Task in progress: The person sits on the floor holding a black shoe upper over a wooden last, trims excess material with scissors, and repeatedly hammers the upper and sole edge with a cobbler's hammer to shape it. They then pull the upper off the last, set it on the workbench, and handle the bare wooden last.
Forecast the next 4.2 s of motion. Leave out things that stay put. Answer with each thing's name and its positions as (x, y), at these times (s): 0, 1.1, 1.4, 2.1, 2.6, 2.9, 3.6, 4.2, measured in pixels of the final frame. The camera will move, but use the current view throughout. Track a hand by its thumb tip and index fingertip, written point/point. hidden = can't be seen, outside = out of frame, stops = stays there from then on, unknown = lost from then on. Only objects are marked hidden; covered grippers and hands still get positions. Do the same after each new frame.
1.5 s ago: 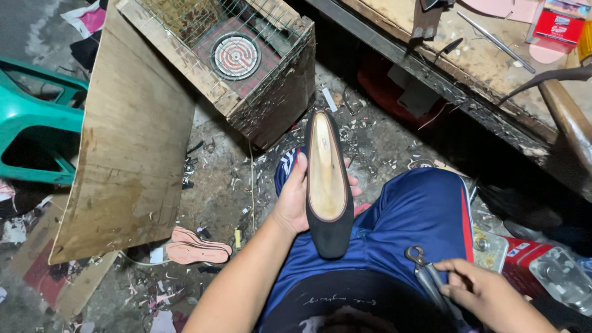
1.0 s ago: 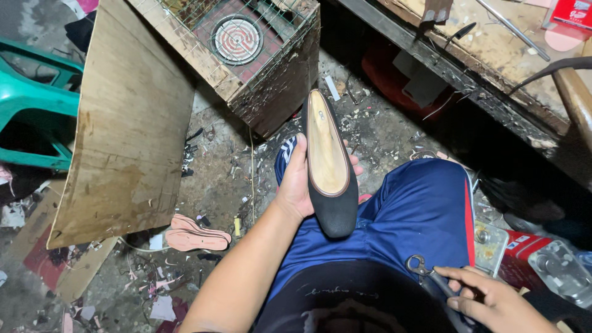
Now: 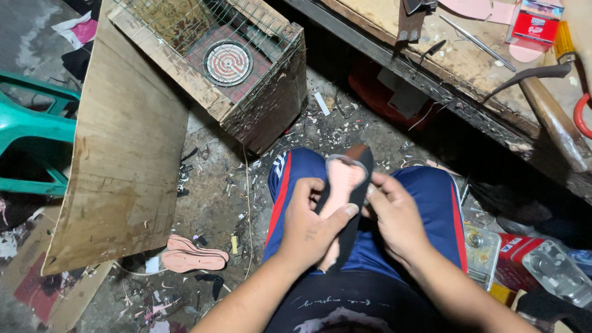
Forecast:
black shoe on wooden last: (342, 205) (302, 214) (310, 215) (309, 217) (307, 216) (315, 223) (319, 216) (190, 157)
metal pincers with grey handles: hidden (426, 281) (434, 265) (343, 253) (334, 233) (352, 248) (459, 74) (438, 194)
left hand: (348, 212)/(323, 193) (280, 147)/(292, 162) (292, 146)/(303, 167) (310, 158)/(321, 174) (302, 149)/(310, 166) (311, 164)/(318, 179) (297, 236)/(332, 206) (225, 170)/(174, 170)
right hand: (369, 188)/(362, 178) (423, 285)/(441, 257) (430, 284)/(437, 269) (352, 235)/(307, 247) (321, 217)/(309, 223) (351, 240)/(334, 252) (459, 59)/(439, 67) (428, 204)/(441, 182)

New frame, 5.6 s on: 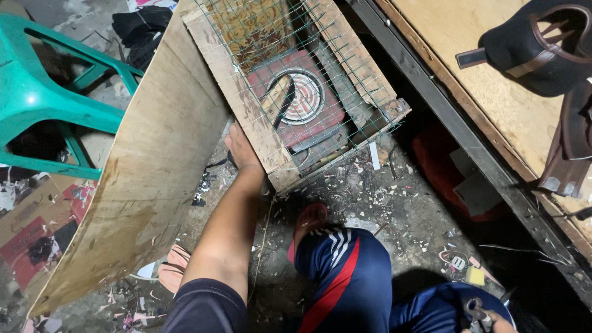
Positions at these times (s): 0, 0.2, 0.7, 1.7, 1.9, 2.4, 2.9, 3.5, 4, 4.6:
black shoe on wooden last: (276, 104) (275, 104) (273, 102) (303, 262) (341, 270) outside outside outside outside (399, 319)
metal pincers with grey handles: (479, 319) (479, 319) (479, 319) (396, 288) (381, 283) outside outside outside outside outside
left hand: (259, 124)/(251, 118) (261, 123)/(253, 116) (256, 125)/(246, 113) (302, 314)/(304, 232) outside/(340, 248) outside/(365, 327) outside outside/(379, 330) outside (427, 264)/(407, 264)
right hand: (445, 308)/(451, 287) (444, 314)/(454, 289) (452, 313)/(468, 290) (379, 307)/(380, 276) (351, 305)/(370, 271) outside outside outside outside outside/(460, 322)

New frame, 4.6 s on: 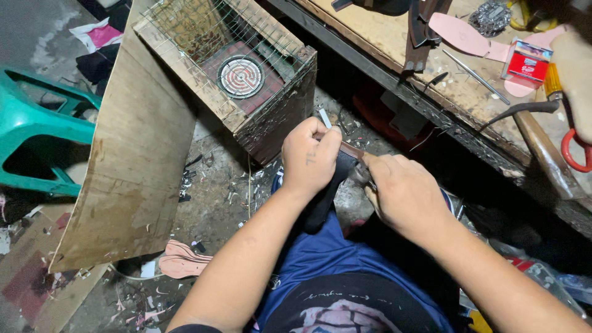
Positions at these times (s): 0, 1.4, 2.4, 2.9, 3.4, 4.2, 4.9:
black shoe on wooden last: (333, 180) (324, 209) (370, 202) (388, 217) (335, 201) (348, 203) (346, 202)
metal pincers with grey handles: (366, 179) (353, 238) (387, 221) (407, 236) (349, 217) (364, 234) (364, 217)
left hand: (336, 130)/(329, 141) (322, 180)/(317, 184) (371, 202)/(379, 186) (394, 221)/(398, 206) (333, 209)/(344, 176) (339, 214)/(336, 184) (347, 216)/(338, 183)
right hand: (368, 191)/(368, 163) (330, 235)/(328, 234) (386, 237)/(386, 211) (416, 260)/(431, 249) (350, 230)/(360, 217) (361, 250)/(352, 244) (359, 229)/(369, 217)

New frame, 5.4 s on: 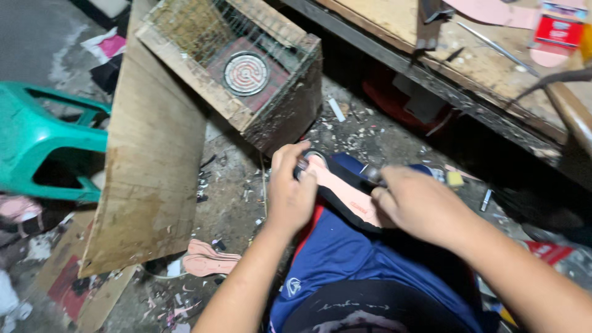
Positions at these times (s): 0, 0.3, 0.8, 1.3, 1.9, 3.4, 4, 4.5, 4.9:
black shoe on wooden last: (344, 192) (331, 195) (316, 199) (320, 197) (319, 191) (340, 189) (373, 196) (373, 200) (366, 198)
metal pincers with grey handles: (376, 177) (375, 187) (352, 190) (362, 185) (364, 180) (397, 195) (394, 221) (393, 229) (379, 225)
left hand: (312, 170)/(308, 142) (282, 161)/(279, 146) (267, 163)/(265, 160) (256, 168)/(257, 168) (261, 164)/(258, 160) (322, 177)/(305, 147) (380, 212)/(363, 167) (374, 223)/(364, 174) (357, 212)/(366, 184)
right hand: (375, 194)/(381, 183) (352, 211)/(370, 191) (331, 217)/(349, 187) (342, 210)/(352, 189) (350, 203)/(350, 188) (379, 213)/(379, 200) (402, 239)/(396, 214) (398, 241)/(407, 232) (380, 237)/(390, 229)

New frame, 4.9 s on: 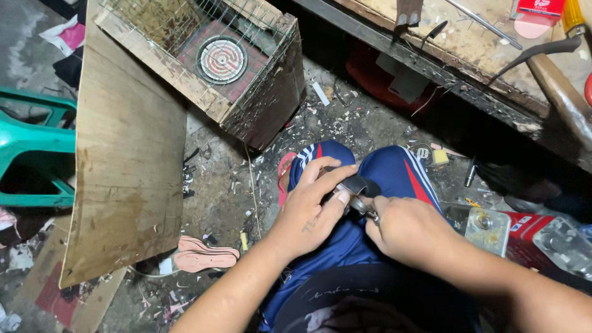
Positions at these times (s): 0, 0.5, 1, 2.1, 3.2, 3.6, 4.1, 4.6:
metal pincers with grey handles: (368, 211) (376, 234) (377, 202) (361, 201) (358, 202) (359, 202) (352, 225) (356, 219)
left hand: (345, 201)/(353, 171) (343, 199)/(353, 172) (350, 199)/(351, 164) (339, 190)/(347, 171) (338, 197)/(345, 181) (337, 198)/(341, 184) (330, 183)/(333, 167) (332, 188)/(331, 170)
right hand: (369, 223)/(379, 214) (366, 231)/(349, 221) (380, 218)/(384, 209) (357, 207)/(373, 202) (348, 216)/(370, 215) (346, 216)/(365, 215) (342, 217)/(338, 226) (340, 220)/(343, 223)

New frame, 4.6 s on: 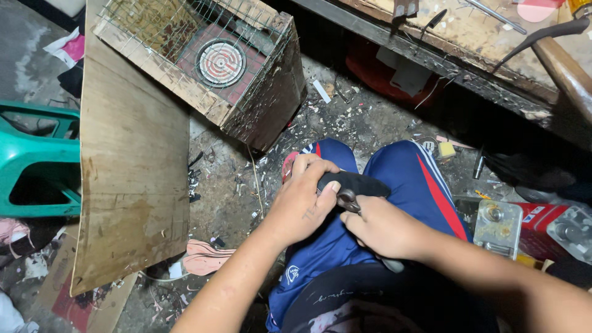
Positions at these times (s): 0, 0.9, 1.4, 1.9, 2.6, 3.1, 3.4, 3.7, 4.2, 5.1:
black shoe on wooden last: (352, 186) (352, 189) (365, 194) (386, 191) (381, 189) (382, 188) (375, 188) (325, 210) (375, 197) (390, 195)
metal pincers with grey handles: (361, 216) (371, 232) (431, 257) (431, 257) (431, 257) (431, 257) (431, 257) (431, 257) (431, 257) (417, 252)
cobbler's hammer with wooden handle: (561, 70) (561, 70) (561, 70) (526, 113) (413, 214) (423, 192) (431, 170) (542, 72) (554, 78) (554, 78)
left hand: (335, 187)/(333, 169) (337, 195)/(326, 169) (328, 182)/(323, 170) (358, 212)/(343, 166) (358, 209)/(347, 168) (357, 209)/(345, 168) (350, 210)/(341, 167) (301, 224)/(310, 171) (395, 182)/(386, 128) (416, 184)/(424, 138)
right hand: (345, 218)/(348, 221) (369, 250)/(374, 234) (496, 161)/(517, 135) (506, 140)/(530, 131) (379, 220)/(390, 212) (400, 214)/(408, 212) (426, 201)/(444, 190) (525, 112)/(557, 93) (491, 131)/(523, 102) (393, 260)/(408, 230)

